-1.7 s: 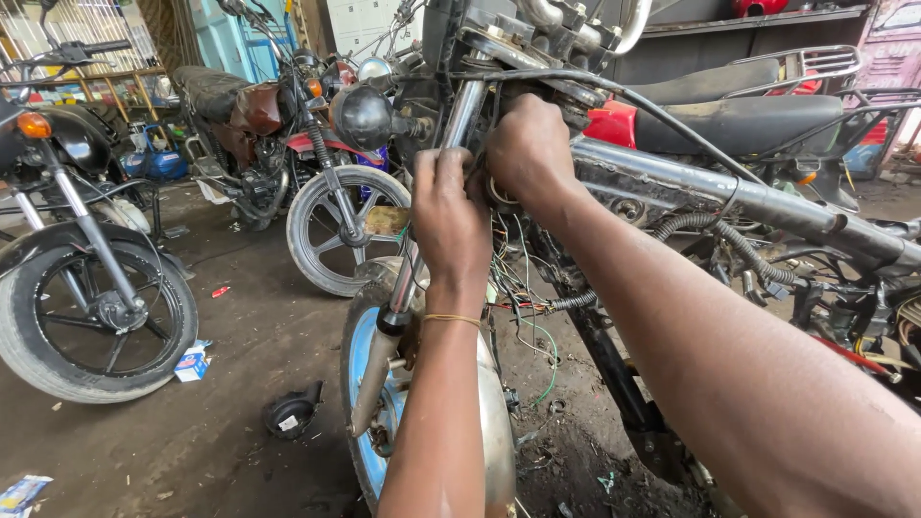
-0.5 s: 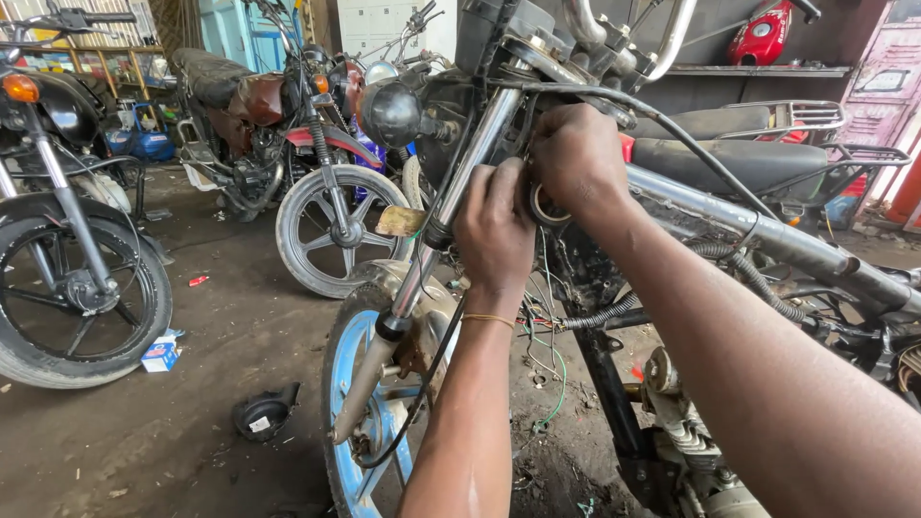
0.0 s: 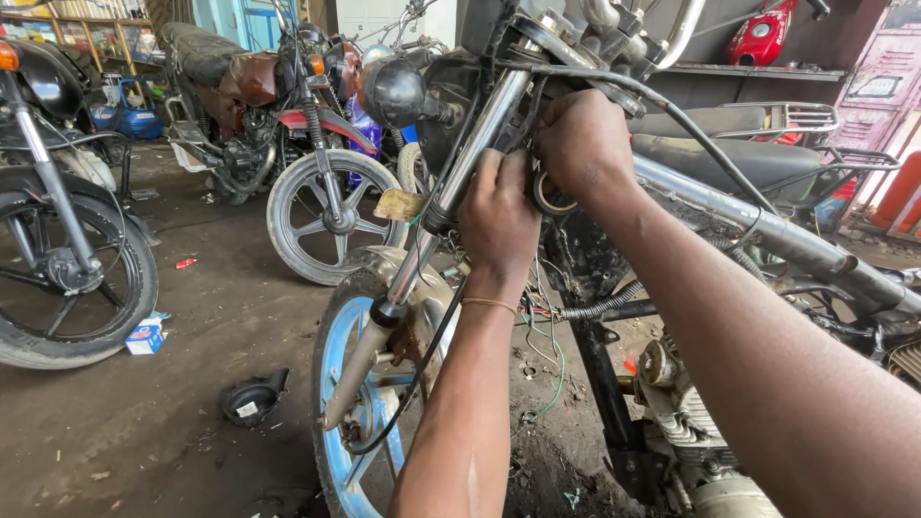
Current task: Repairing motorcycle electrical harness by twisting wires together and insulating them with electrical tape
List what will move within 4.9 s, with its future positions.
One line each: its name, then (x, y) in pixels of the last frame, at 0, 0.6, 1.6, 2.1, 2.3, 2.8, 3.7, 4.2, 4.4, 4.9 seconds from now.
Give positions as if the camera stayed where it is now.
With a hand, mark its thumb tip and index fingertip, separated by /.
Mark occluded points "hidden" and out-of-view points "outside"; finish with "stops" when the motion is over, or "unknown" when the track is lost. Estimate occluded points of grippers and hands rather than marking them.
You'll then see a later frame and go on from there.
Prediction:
roll of black electrical tape: (554, 194) (560, 207) (557, 213) (550, 194) (546, 194) (539, 197) (541, 261) (549, 262) (554, 263) (532, 265)
bundle of coloured harness wires: (544, 252) (538, 224) (533, 238) (534, 241) (535, 246) (536, 247) (569, 156) (585, 182) (583, 187) (572, 187)
left hand: (530, 171)/(526, 164) (516, 168)/(520, 169) (508, 173)/(516, 174) (522, 173)/(518, 170) (520, 174)/(517, 174) (527, 172)/(522, 168) (550, 185)/(569, 174) (596, 149)/(591, 149) (586, 152)/(570, 155) (571, 162)/(570, 163)
right hand: (559, 136)/(536, 144) (573, 145)/(545, 127) (564, 149)/(542, 136) (541, 154)/(523, 141) (541, 155)/(527, 141) (546, 147)/(536, 124) (565, 177)/(553, 167) (580, 199)/(565, 198) (584, 208)/(566, 213) (565, 208)/(553, 204)

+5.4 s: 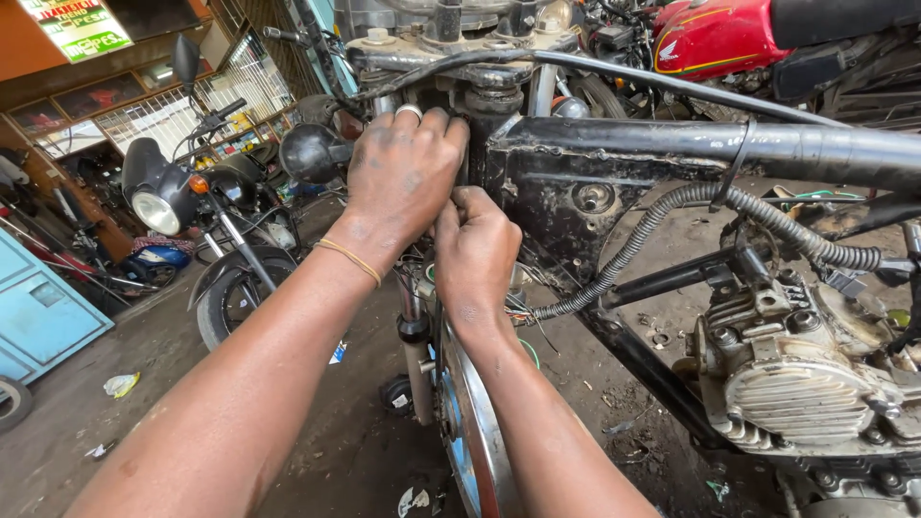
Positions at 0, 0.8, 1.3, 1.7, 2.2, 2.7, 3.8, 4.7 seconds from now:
bundle of coloured harness wires: (460, 181) (454, 179) (428, 156) (431, 152) (433, 161) stops
left hand: (443, 141)/(446, 143) (428, 142)/(438, 138) (401, 122)/(419, 118) (410, 119)/(427, 112) (420, 143)/(431, 130) (418, 133)/(419, 139) (420, 123)/(421, 131) (435, 125)/(420, 132)
right hand: (452, 203)/(439, 203) (451, 198)/(436, 197) (442, 185)/(438, 167) (443, 182)/(432, 164) (444, 188)/(433, 171) (446, 189)/(435, 170) (447, 191)/(435, 173) (439, 197)/(431, 185)

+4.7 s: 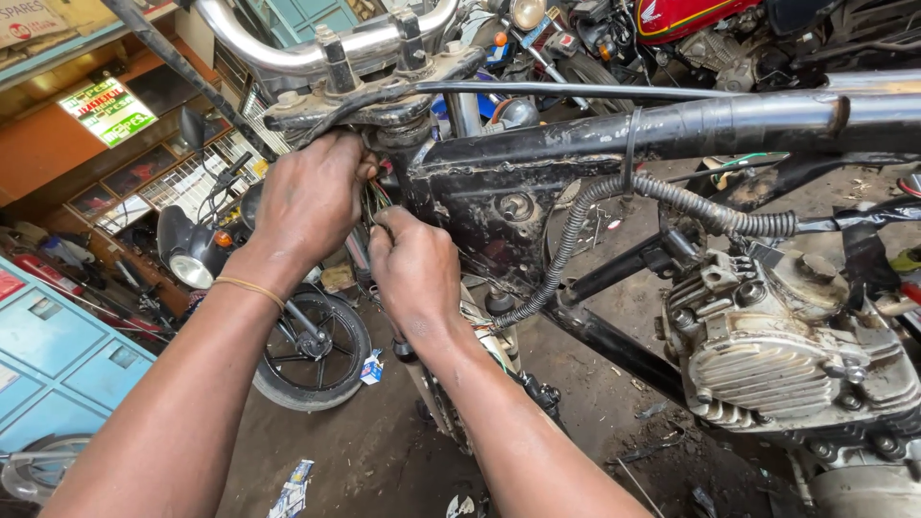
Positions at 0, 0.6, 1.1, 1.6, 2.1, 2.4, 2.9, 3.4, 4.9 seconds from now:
bundle of coloured harness wires: (374, 199) (374, 196) (382, 196) (384, 196) (384, 199) (387, 200) (404, 228) (472, 324) (364, 233)
left hand: (367, 162)/(357, 170) (341, 194)/(339, 185) (354, 176)/(363, 175) (360, 179)/(359, 176) (366, 181)/(362, 187) (368, 177)/(360, 188) (366, 183)/(352, 185) (360, 184)/(377, 189) (353, 191)/(352, 200)
right hand: (384, 229)/(377, 218) (389, 226)/(381, 213) (398, 226)/(388, 212) (399, 225)/(386, 212) (400, 228)/(387, 215) (402, 227)/(389, 215) (404, 239)/(385, 230) (399, 245)/(398, 247) (367, 259)/(362, 228)

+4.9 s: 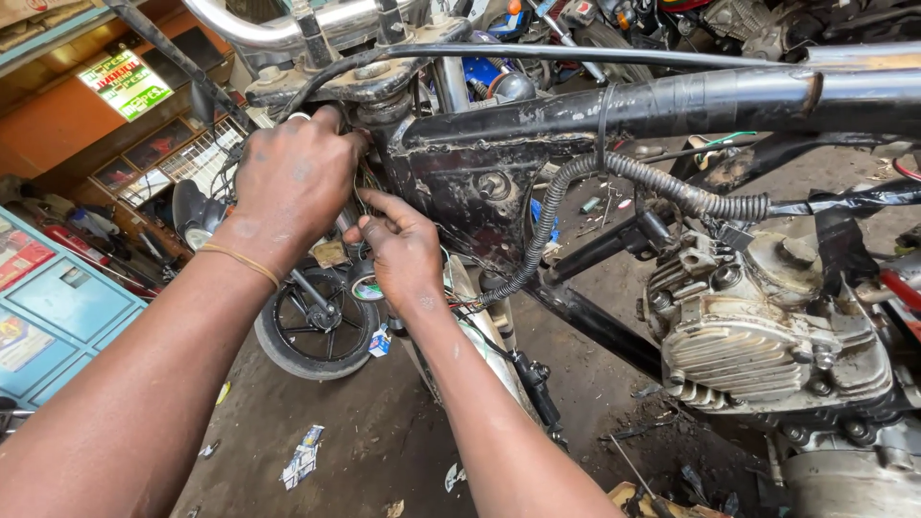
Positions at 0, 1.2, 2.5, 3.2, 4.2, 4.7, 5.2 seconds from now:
bundle of coloured harness wires: (360, 194) (372, 173) (381, 190) (406, 226) (362, 184) stops
right hand: (364, 221)/(359, 190) (384, 200)/(376, 182) (385, 207)/(377, 186) (361, 229)/(350, 224) (346, 220)/(339, 205) (359, 217)/(349, 198) (359, 220)/(348, 202)

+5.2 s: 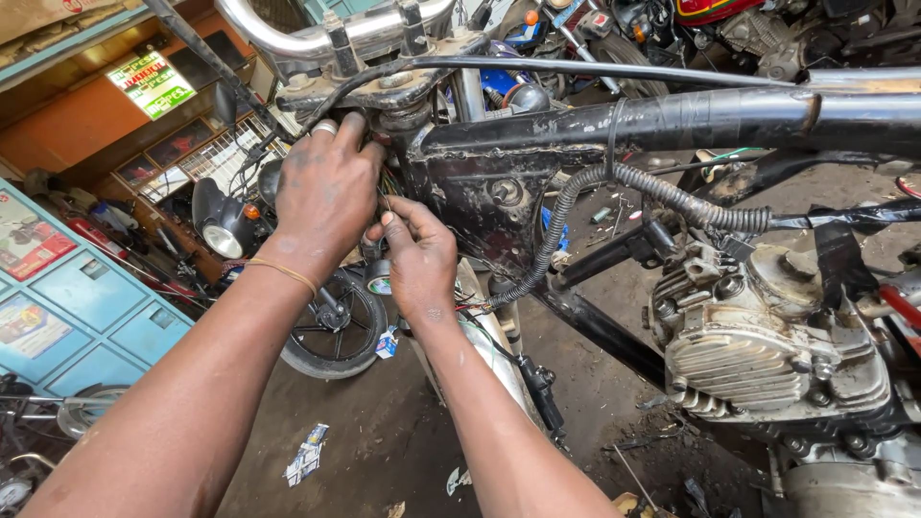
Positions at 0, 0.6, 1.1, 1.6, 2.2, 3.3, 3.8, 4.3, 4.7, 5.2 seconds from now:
roll of black electrical tape: (378, 279) hidden hidden (395, 279) hidden (369, 236) (298, 181) (343, 192) (381, 202) (432, 216)
bundle of coloured harness wires: (386, 187) (400, 202) (383, 178) (377, 172) (373, 187) (362, 206) (368, 221) (398, 241) (408, 238) (370, 171)
left hand: (368, 159)/(368, 164) (361, 146)/(360, 147) (338, 188)/(335, 192) (370, 178)/(384, 182) (392, 203)/(387, 187) (319, 203)/(324, 202) (265, 118)/(266, 124) (285, 111)/(293, 118) (284, 126)/(290, 129) (382, 185)/(382, 164)
right hand: (387, 216)/(377, 199) (393, 230)/(382, 225) (383, 219)/(369, 206) (386, 203)/(376, 201) (371, 179)/(362, 163) (355, 160)/(369, 159) (341, 144)/(358, 156) (354, 149)/(360, 149) (369, 141)/(364, 137) (370, 146)/(373, 141)

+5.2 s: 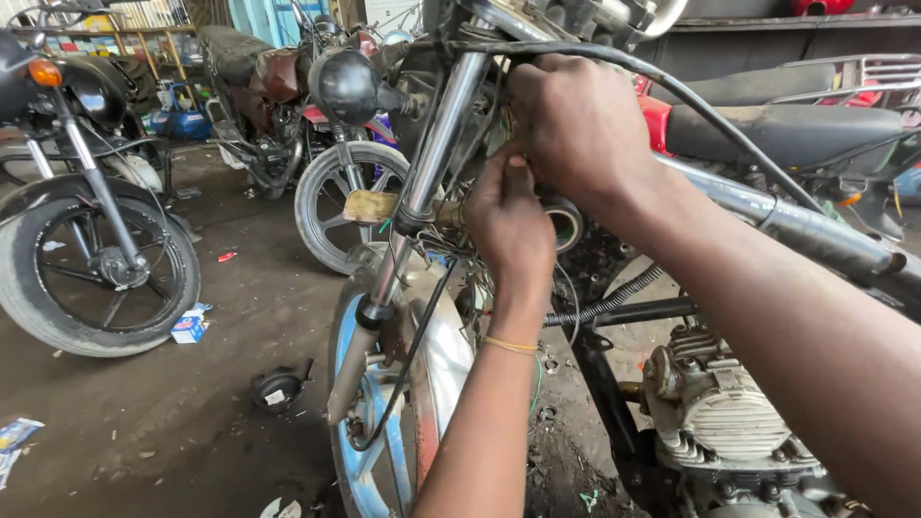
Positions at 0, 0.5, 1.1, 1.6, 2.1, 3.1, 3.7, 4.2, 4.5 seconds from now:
bundle of coloured harness wires: (507, 144) (493, 127) (493, 134) (495, 137) (499, 136) (490, 139) (519, 293) (525, 285) (498, 153)
small teal and white bulb box: hidden hidden hidden hidden hidden (371, 384) outside hidden hidden
left hand: (515, 166)/(527, 145) (485, 141)/(492, 134) (487, 139)/(494, 142) (496, 146)/(497, 147) (494, 146)/(495, 157) (484, 165)/(491, 159) (490, 166)/(493, 173) stops
right hand: (529, 119)/(536, 116) (518, 109)/(519, 107) (508, 113)/(511, 115) (519, 128)/(510, 123) (517, 115)/(536, 130) (400, 293)/(408, 264) outside/(561, 517) (573, 481)/(557, 451) (584, 178)/(592, 164)

